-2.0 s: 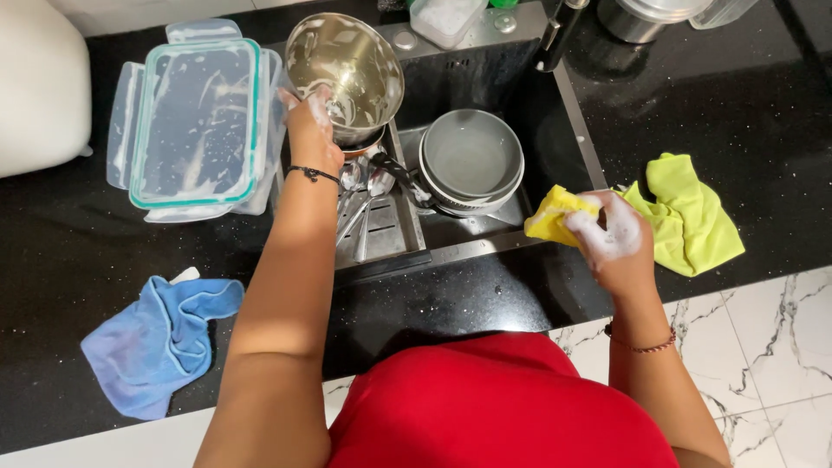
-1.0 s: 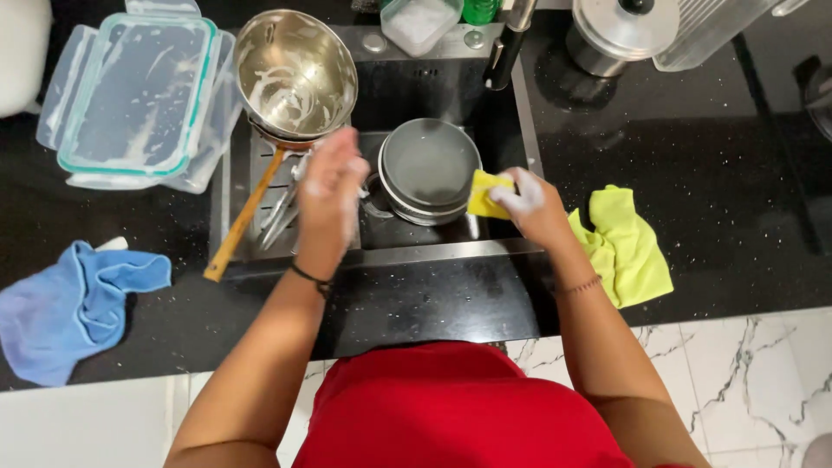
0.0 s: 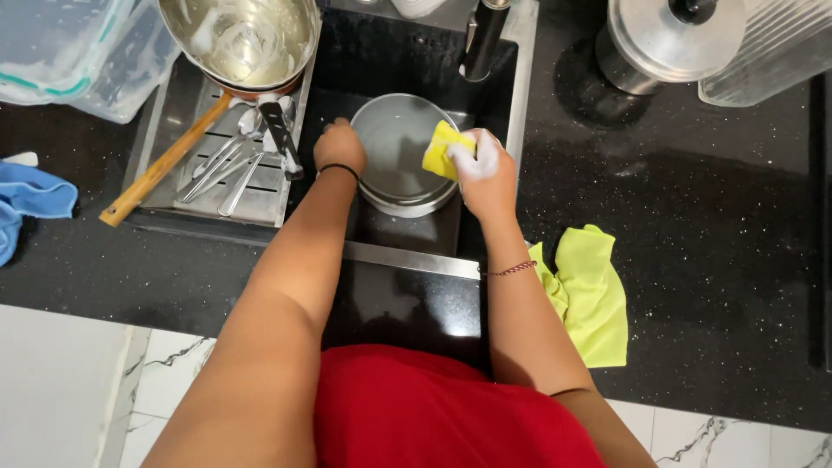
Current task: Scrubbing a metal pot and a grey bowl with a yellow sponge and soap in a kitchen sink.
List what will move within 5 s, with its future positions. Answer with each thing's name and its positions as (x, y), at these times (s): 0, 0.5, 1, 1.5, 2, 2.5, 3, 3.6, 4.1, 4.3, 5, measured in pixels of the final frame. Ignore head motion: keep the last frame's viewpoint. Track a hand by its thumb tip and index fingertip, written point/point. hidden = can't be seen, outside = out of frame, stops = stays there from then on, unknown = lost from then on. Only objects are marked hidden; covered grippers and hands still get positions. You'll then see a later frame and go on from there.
yellow sponge: (447, 151) (449, 147) (450, 147) (451, 146) (484, 135) (457, 163) (476, 179) (366, 153) outside outside (396, 30)
grey bowl: (402, 147) (400, 139) (410, 135) (412, 117) (399, 101) (384, 140) (416, 164) (419, 185) (396, 174) (394, 172) (394, 163)
left hand: (349, 143)/(339, 129) (360, 124)/(348, 120) (388, 123)/(381, 113) (385, 121)/(380, 118) (352, 106)/(342, 114) (311, 142)/(297, 150) (349, 196)/(348, 98) (365, 175)/(374, 161) (346, 172)/(355, 150) (342, 167)/(350, 147) (345, 161)/(350, 141)
right hand: (454, 147)/(462, 140) (461, 143)/(467, 138) (464, 142)/(467, 138) (462, 144)/(464, 141) (500, 130)/(499, 117) (437, 156)/(453, 138) (473, 158)/(473, 156) (375, 139)/(373, 108) outside outside outside

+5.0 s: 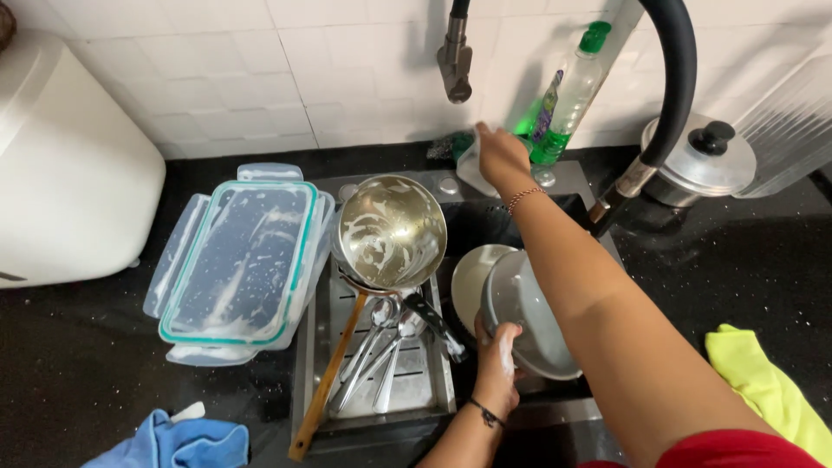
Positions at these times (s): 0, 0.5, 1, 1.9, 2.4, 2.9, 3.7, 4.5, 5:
yellow sponge: (515, 214) (543, 259) (523, 295) (513, 330) (524, 308) (542, 287) (512, 340) (521, 333) (525, 354)
grey bowl: (536, 313) (534, 296) (560, 303) (537, 287) (544, 281) (561, 295) (539, 280) (544, 282) (554, 296)
left hand: (516, 329)/(492, 308) (516, 317)/(487, 303) (525, 306)/(504, 293) (506, 309)/(483, 282) (525, 321)/(489, 278) (541, 330)/(505, 281) (504, 324)/(474, 275) (497, 320)/(476, 270) (510, 309)/(492, 271)
right hand: (489, 145)/(480, 128) (548, 275)/(550, 240) (525, 314)/(529, 291) (518, 337)/(513, 318) (532, 318)/(539, 297) (531, 299)/(541, 274) (525, 368)/(512, 342) (512, 382)/(516, 327) (524, 392)/(516, 344)

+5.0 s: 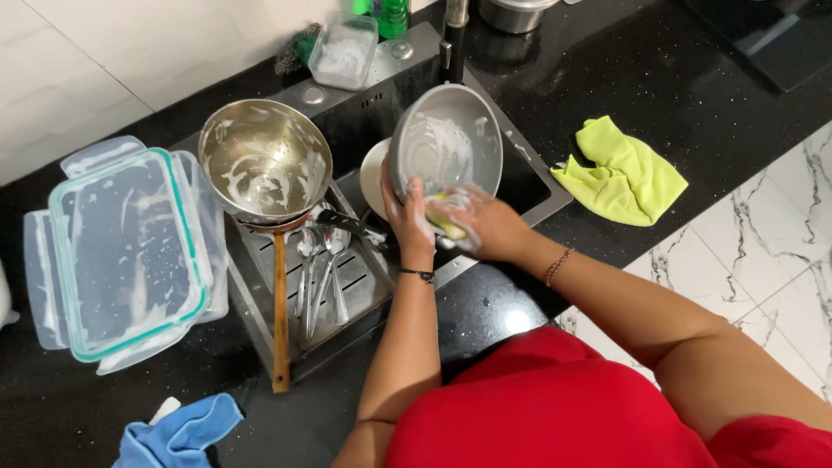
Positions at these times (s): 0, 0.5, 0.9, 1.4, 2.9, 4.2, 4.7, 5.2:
yellow sponge: (445, 216) (449, 190) (448, 203) (441, 210) (446, 199) (432, 200) (446, 221) (448, 188)
left hand: (413, 180)/(387, 156) (428, 189)/(379, 164) (411, 190)/(379, 162) (417, 191)/(380, 157) (426, 190)/(390, 155) (435, 192)/(395, 154) (424, 190)/(388, 155) (445, 194)/(371, 169)
right hand: (456, 246)/(435, 211) (459, 225)/(438, 208) (467, 226)/(441, 194) (454, 243)/(434, 201) (457, 249)/(443, 203) (453, 242)/(438, 208) (451, 251)/(431, 209) (459, 227)/(448, 208)

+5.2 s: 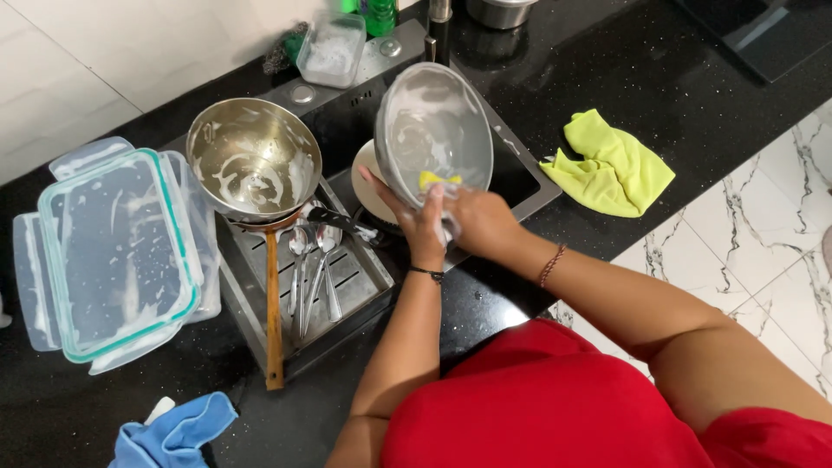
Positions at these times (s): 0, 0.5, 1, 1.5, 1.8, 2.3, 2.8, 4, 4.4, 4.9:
yellow sponge: (438, 185) (459, 185) (463, 158) (435, 126) (440, 203) (458, 124) (410, 157) (412, 160) (446, 206) (431, 179)
grey bowl: (434, 137) (443, 155) (452, 161) (457, 162) (450, 159) (447, 163) (459, 162) (460, 170) (453, 167) (443, 163)
left hand: (433, 190)/(360, 166) (419, 189)/(383, 153) (430, 188)/(393, 152) (421, 188)/(395, 155) (418, 187)/(388, 157) (423, 188)/(391, 160) (422, 186)/(398, 156) (425, 189)/(398, 165) (429, 195)/(393, 170) (428, 188)/(384, 169)
right hand: (450, 223)/(438, 205) (460, 228)/(443, 191) (477, 179)/(468, 162) (435, 156)/(422, 136) (446, 213)/(447, 196) (455, 144)/(447, 132) (423, 184)/(409, 163) (429, 181)/(405, 170) (453, 216)/(434, 207) (441, 195)/(426, 176)

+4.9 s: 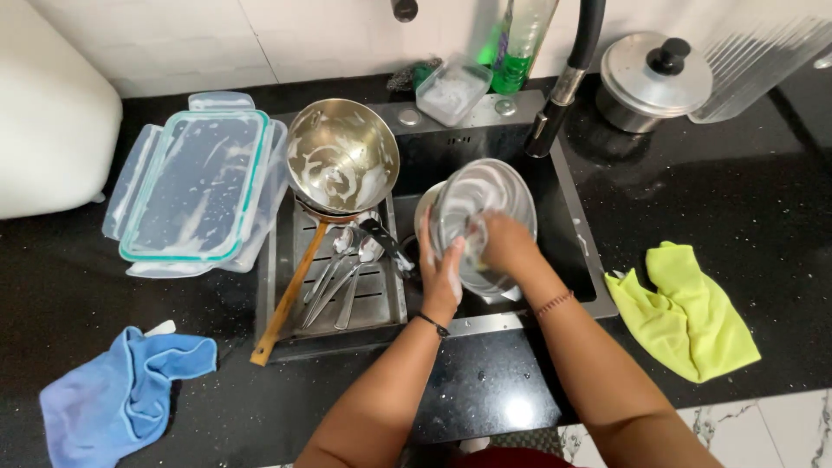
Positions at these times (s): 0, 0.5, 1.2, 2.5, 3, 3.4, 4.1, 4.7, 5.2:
yellow sponge: (474, 234) (476, 206) (487, 192) (459, 224) (463, 235) (481, 209) (472, 202) (478, 203) (452, 233)
grey bowl: (484, 224) (488, 224) (494, 221) (487, 228) (478, 216) (487, 222) (485, 220) (482, 211) (469, 199)
left hand: (458, 240)/(430, 205) (465, 237)/(438, 201) (482, 238)/(448, 197) (467, 236)/(441, 201) (468, 235)/(432, 198) (475, 240)/(441, 199) (463, 231)/(436, 198) (452, 227)/(426, 194) (443, 226)/(411, 195)
right hand: (476, 253)/(471, 229) (485, 205)/(483, 187) (490, 201)/(488, 185) (455, 223)/(456, 211) (457, 249)/(458, 237) (483, 205)/(484, 192) (479, 201)/(480, 186) (476, 197)/(476, 188) (456, 233)/(446, 216)

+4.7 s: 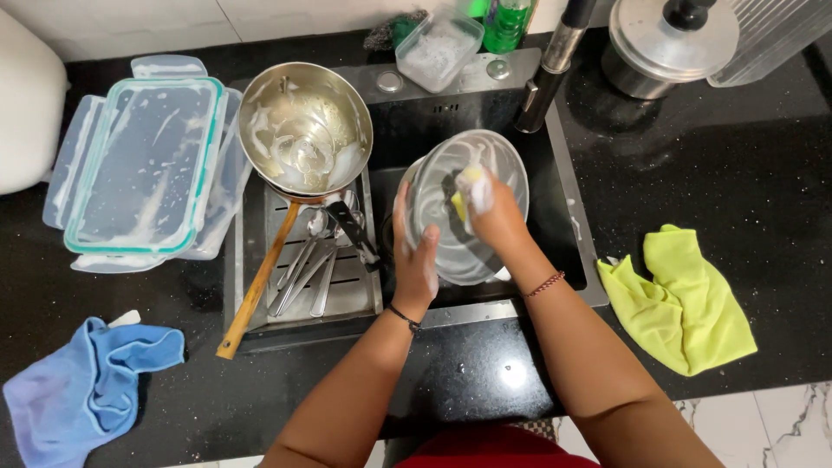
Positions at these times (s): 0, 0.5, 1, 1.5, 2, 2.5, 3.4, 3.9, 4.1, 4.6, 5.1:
yellow sponge: (467, 192) (438, 225) (452, 211) (441, 222) (457, 237) (462, 197) (452, 248) (461, 198) (461, 245) (453, 265) hidden
grey bowl: (468, 205) (453, 193) (471, 217) (460, 209) (463, 208) (475, 217) (463, 205) (470, 218) (462, 215) (472, 212) (520, 229)
left hand: (433, 227)/(407, 184) (422, 226)/(389, 186) (448, 229)/(420, 190) (444, 226)/(411, 186) (448, 233)/(411, 186) (462, 234)/(429, 185) (449, 228)/(412, 183) (452, 231)/(423, 188) (445, 230)/(418, 187) (419, 210)/(412, 189) (401, 222)/(428, 206)
right hand: (464, 186)/(464, 175) (442, 226)/(431, 206) (440, 224)/(432, 196) (432, 242)/(432, 219) (453, 240)/(450, 224) (465, 199)/(466, 183) (446, 248)/(439, 213) (466, 213)/(465, 174) (471, 245)/(468, 225) (453, 293)/(456, 264) (599, 264)/(564, 214)

